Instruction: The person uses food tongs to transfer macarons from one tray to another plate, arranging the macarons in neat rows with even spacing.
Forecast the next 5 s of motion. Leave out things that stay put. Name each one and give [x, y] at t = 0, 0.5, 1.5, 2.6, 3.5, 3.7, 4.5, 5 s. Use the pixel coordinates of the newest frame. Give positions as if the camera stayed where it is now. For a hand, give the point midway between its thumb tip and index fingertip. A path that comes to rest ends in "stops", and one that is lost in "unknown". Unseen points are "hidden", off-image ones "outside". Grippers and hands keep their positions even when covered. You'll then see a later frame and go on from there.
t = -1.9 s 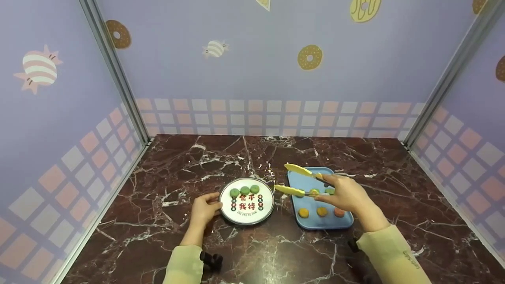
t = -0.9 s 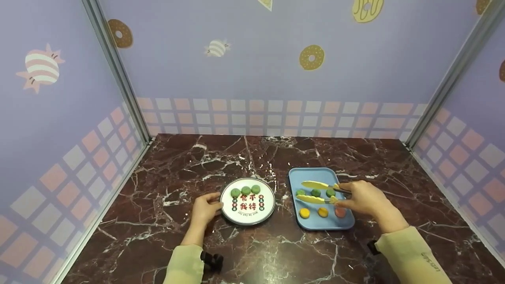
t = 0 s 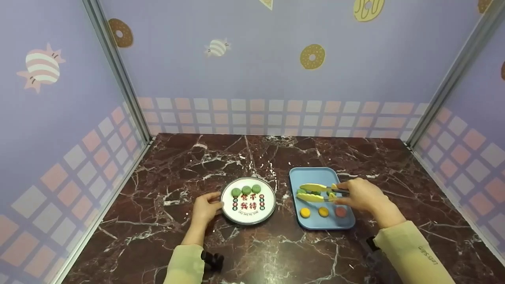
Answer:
yellow-tipped food tongs: [326, 194] [326, 194] [326, 188] [284, 192] [263, 199] stops
green macaron: [301, 192] [302, 192] [302, 186] [258, 191] [239, 199] [238, 200] stops
right hand: [331, 191] [331, 191] [333, 186] [289, 191] [268, 196] stops

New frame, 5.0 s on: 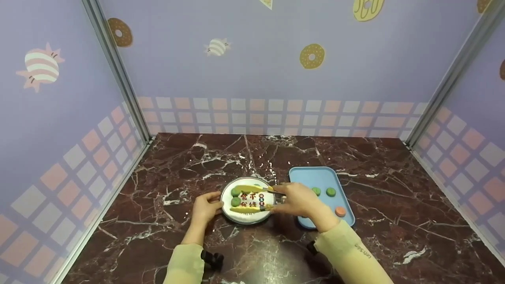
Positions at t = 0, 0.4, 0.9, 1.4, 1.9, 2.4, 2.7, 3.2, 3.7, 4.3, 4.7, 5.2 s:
yellow-tipped food tongs: [263, 199] [272, 195] [299, 192] [326, 190] [339, 192] [340, 193] [339, 193] [340, 193] [340, 193] [336, 191] [331, 190] [314, 188]
green macaron: [316, 191] [316, 191] [316, 191] [316, 191] [316, 191] [316, 191] [316, 191] [316, 190] [315, 189] [311, 187] [306, 186] [289, 187]
right hand: [268, 195] [277, 194] [301, 193] [331, 191] [344, 192] [344, 192] [344, 191] [344, 191] [344, 191] [342, 188] [337, 188] [319, 187]

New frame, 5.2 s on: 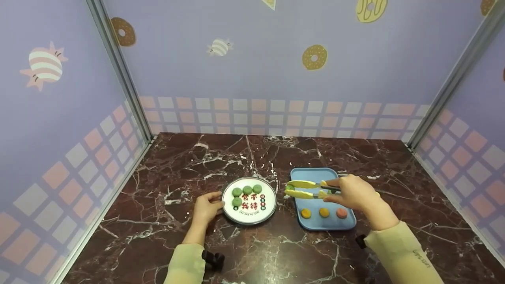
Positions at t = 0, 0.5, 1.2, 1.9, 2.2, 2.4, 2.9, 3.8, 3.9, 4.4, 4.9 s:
yellow-tipped food tongs: [316, 189] [294, 192] [275, 196] [273, 197] [274, 197] [274, 197] [275, 198] [300, 193] [305, 193] [332, 194] [354, 196]
green macaron: [290, 188] [268, 191] [251, 196] stops
right hand: [321, 188] [298, 189] [279, 193] [278, 195] [278, 195] [278, 195] [280, 194] [304, 192] [309, 192] [336, 193] [357, 196]

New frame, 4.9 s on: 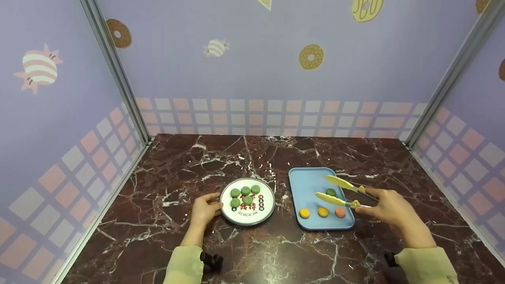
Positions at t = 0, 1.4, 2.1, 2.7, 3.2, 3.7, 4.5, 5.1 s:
yellow-tipped food tongs: [352, 195] [356, 198] [356, 198] [349, 193] [331, 193] [309, 194] [286, 196] [284, 198]
green macaron: [331, 192] [331, 192] [329, 191] [322, 187] [303, 187] [281, 190] [260, 195] [258, 197]
right hand: [355, 195] [360, 199] [361, 198] [354, 195] [337, 191] [314, 192] [291, 194] [287, 195]

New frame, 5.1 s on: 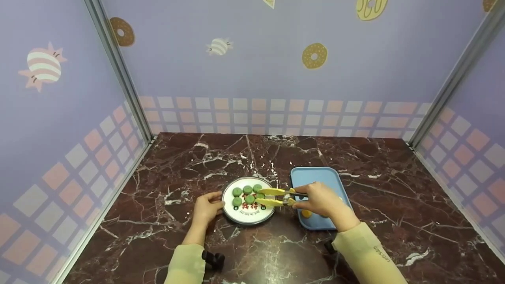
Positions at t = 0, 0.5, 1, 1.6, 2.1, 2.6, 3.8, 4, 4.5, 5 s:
yellow-tipped food tongs: [286, 197] [286, 197] [288, 197] [303, 196] [326, 199] [340, 209] [336, 215] [335, 215] [337, 213] [327, 206]
yellow macaron: [306, 213] [306, 213] [306, 213] [306, 213] [306, 213] [306, 213] [306, 213] [307, 212] [307, 209] [296, 204]
right hand: [289, 195] [289, 196] [292, 197] [307, 195] [331, 198] [345, 209] [343, 214] [343, 213] [344, 211] [332, 205]

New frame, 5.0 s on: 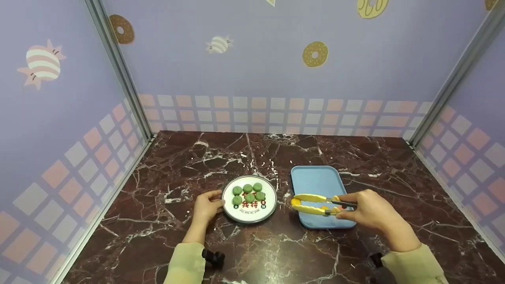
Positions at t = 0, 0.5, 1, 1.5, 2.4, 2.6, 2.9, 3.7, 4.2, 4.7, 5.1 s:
yellow-tipped food tongs: [327, 205] [300, 202] [274, 205] [268, 207] [270, 205] [272, 204] [277, 201] [304, 199] [326, 202] [347, 209] [357, 215]
yellow macaron: [296, 203] [270, 202] [246, 207] [240, 208] stops
right hand: [332, 204] [304, 201] [280, 202] [272, 203] [274, 202] [277, 201] [283, 199] [309, 198] [332, 201] [354, 209] [362, 215]

